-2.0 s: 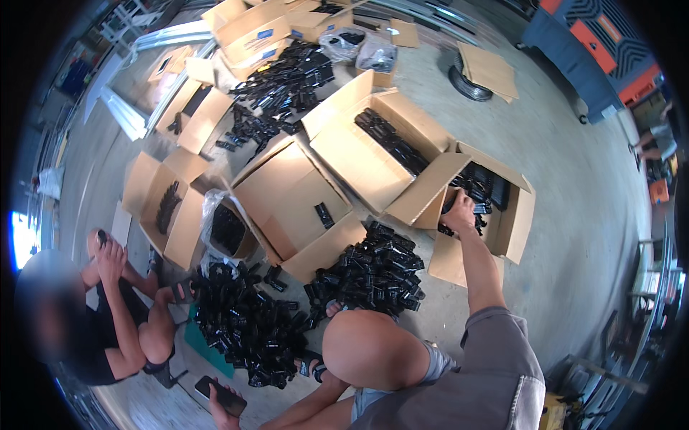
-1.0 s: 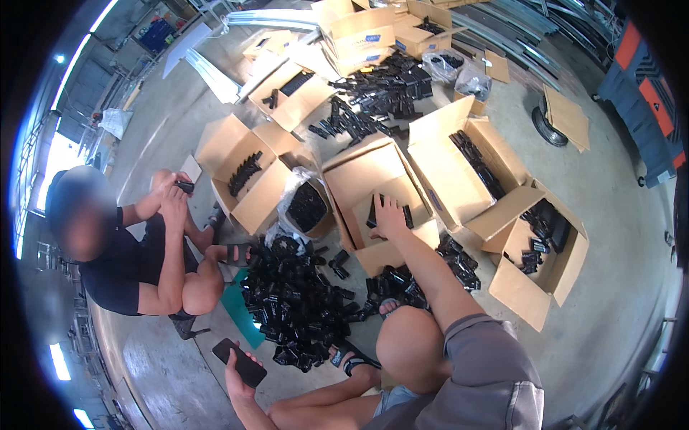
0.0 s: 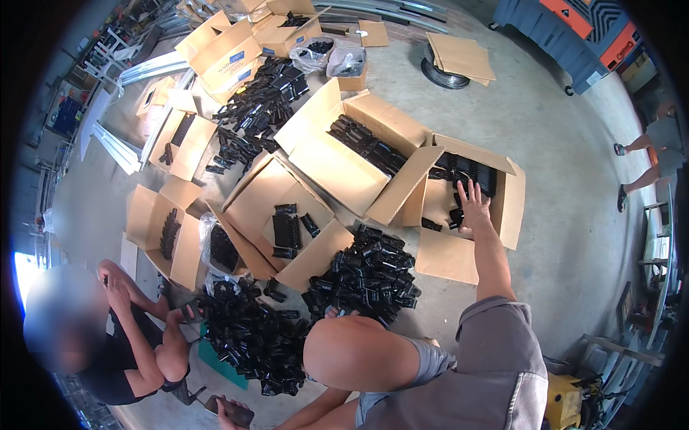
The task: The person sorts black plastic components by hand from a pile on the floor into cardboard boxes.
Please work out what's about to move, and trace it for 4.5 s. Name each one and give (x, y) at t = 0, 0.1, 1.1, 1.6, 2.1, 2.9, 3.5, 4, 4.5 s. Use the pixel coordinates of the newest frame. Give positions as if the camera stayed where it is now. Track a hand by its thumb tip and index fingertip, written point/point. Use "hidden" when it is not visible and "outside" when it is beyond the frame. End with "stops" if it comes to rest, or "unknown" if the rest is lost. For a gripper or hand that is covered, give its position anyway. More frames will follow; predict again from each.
black smartphone: (229, 411) (228, 409) (231, 407) (230, 411) (230, 404) (262, 317) (478, 207) (475, 209) (416, 279)
handful of black components: (456, 216) (456, 216) (454, 208) (450, 198) (290, 221) (310, 219) stops
left hand: (217, 398)/(228, 399) (217, 398)/(228, 399) (220, 396)/(225, 393) (218, 399)/(223, 392) (223, 392)/(228, 386) (274, 300)/(280, 290) (290, 312)/(290, 304) (244, 380)/(246, 370) (230, 396)/(242, 390)
right hand: (464, 229)/(463, 181) (463, 224)/(466, 176) (461, 221)/(463, 198) (448, 215)/(459, 192) (301, 237)/(301, 209) (318, 298)/(312, 293) (481, 209)/(487, 210) (490, 208)/(493, 209) (352, 234)/(358, 241)

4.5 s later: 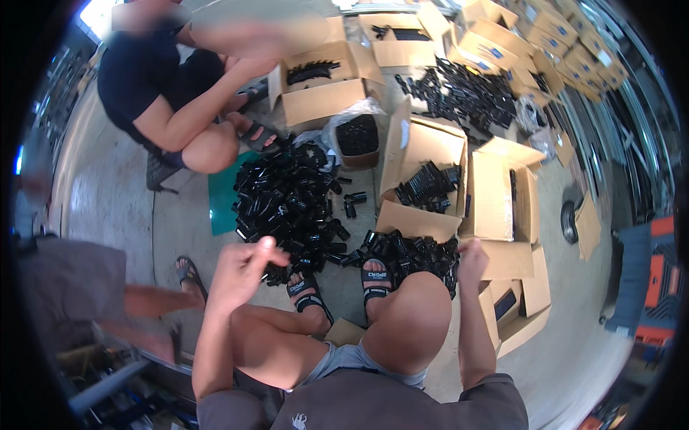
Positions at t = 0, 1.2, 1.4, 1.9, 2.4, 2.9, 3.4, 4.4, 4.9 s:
black pipe joint clamp: hidden hidden hidden hidden (440, 160) (308, 177) (282, 183) (287, 192) (299, 188)
left hand: (272, 246)/(281, 252) (331, 296)/(334, 259) (324, 296)/(327, 259) (324, 298)/(327, 259) (320, 290)/(321, 250) (281, 170)/(308, 167) (279, 188)/(274, 166) (287, 198)/(277, 172) (298, 211)/(281, 175)
right hand: (471, 239)/(463, 247) (400, 191)/(411, 179) (411, 187)/(420, 180) (403, 193)/(416, 187) (439, 164)/(442, 157) (323, 198)/(311, 175) (307, 192)/(310, 189) (299, 215)/(306, 195) (318, 202)/(317, 178)

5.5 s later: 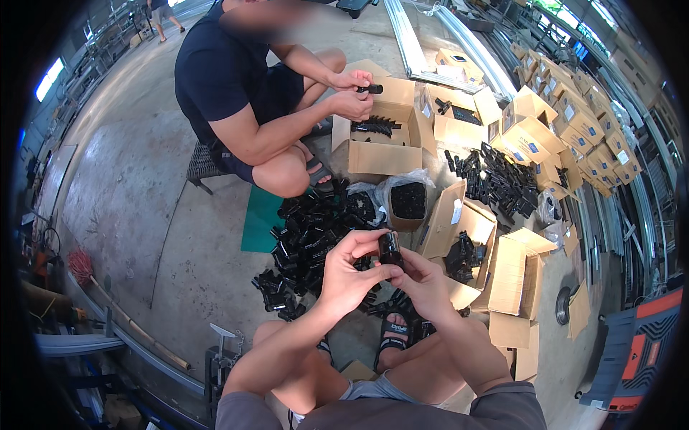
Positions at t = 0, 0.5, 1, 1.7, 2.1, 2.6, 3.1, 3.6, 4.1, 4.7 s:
black pipe joint clamp: (390, 248) (388, 255) (388, 259) (379, 251) (382, 250) (332, 239) (331, 232) (338, 216) (344, 225) (369, 234)
left hand: (399, 271)/(385, 230) (395, 270)/(386, 233) (392, 274)/(386, 237) (391, 266)/(378, 229) (387, 264)/(378, 226) (330, 230)/(321, 217) (329, 226)/(318, 216) (340, 211)/(327, 196) (342, 236)/(333, 192) (371, 252)/(362, 212)
right hand: (390, 276)/(389, 245) (386, 282)/(386, 250) (386, 281)/(386, 251) (383, 282)/(381, 253) (387, 274)/(398, 242) (418, 202)/(417, 201) (407, 215)/(405, 215) (414, 198)/(414, 196) (380, 232)/(373, 218) (387, 241)/(387, 232)

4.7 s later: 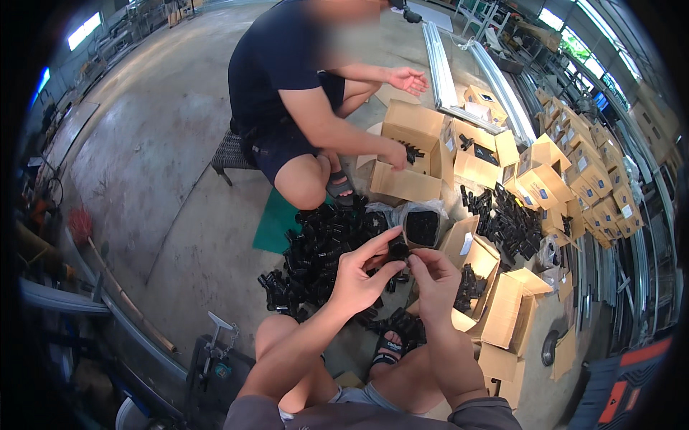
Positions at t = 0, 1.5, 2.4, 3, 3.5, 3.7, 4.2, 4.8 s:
black pipe joint clamp: (398, 250) (402, 258) (399, 250) (394, 254) (344, 228) (356, 233) (373, 222) (365, 217)
left hand: (397, 267)/(396, 230) (399, 266)/(388, 232) (395, 257)/(392, 244) (387, 262)/(384, 249) (340, 231)/(339, 226) (352, 235)/(349, 230) (372, 230)/(367, 229) (364, 224)/(363, 220)
right hand: (413, 259)/(414, 252) (409, 260)/(403, 257) (408, 247)/(409, 238) (409, 243)/(404, 239) (391, 230)/(390, 230) (383, 238)/(380, 238) (387, 240)/(387, 239) (386, 232)/(386, 228)

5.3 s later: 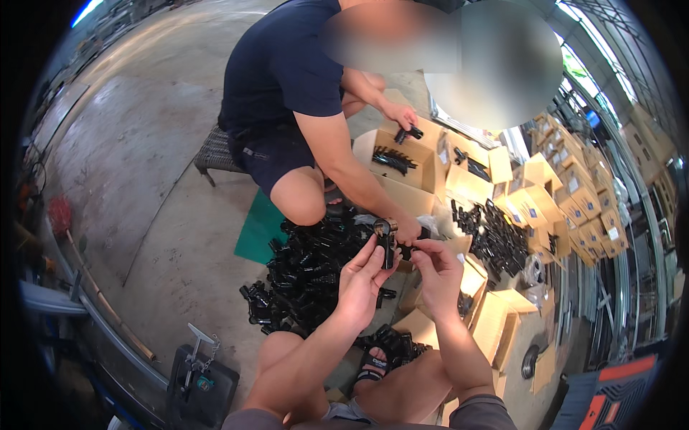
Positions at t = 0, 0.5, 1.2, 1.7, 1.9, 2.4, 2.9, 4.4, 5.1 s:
black pipe joint clamp: (385, 243) (399, 257) (408, 259) (402, 263) (403, 262) (399, 264) (403, 269) hidden hidden
left hand: (378, 250)/(381, 234) (395, 271)/(391, 245) (399, 279)/(395, 251) (397, 279)/(393, 252) (396, 280)/(393, 253) (391, 278)/(389, 255) (390, 275)/(398, 262) (403, 317)/(408, 290) (395, 314)/(401, 290)
right hand: (414, 253)/(414, 243) (412, 273)/(414, 262) (417, 273)/(416, 268) (412, 277)/(417, 268) (412, 278)/(418, 273) (410, 275)/(414, 271) (416, 276)/(422, 271) (433, 337)/(440, 340) (442, 299)/(454, 301)

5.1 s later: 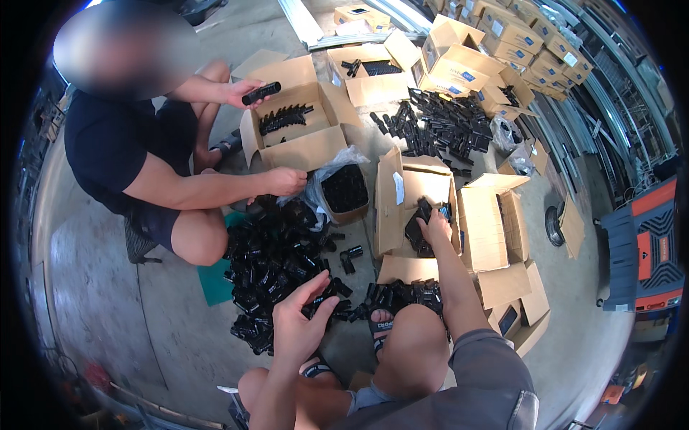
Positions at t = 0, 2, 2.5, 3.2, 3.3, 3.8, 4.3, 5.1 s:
black pipe joint clamp: (424, 210) (299, 278) (311, 284) (310, 311) (304, 316) (306, 292) (312, 277) (293, 265)
left hand: (333, 301)/(324, 273) (312, 300)/(293, 259) (326, 306)/(300, 260) (323, 328)/(305, 288) (311, 331)/(288, 288) (301, 294)/(289, 265) (311, 276)/(301, 254) (287, 265)/(277, 245)
right hand: (418, 220)/(433, 213) (309, 278)/(306, 249) (321, 291)/(312, 263) (319, 311)/(313, 279) (334, 245)/(326, 233) (347, 199)/(348, 197) (349, 212)/(347, 208) (326, 184)/(316, 185)

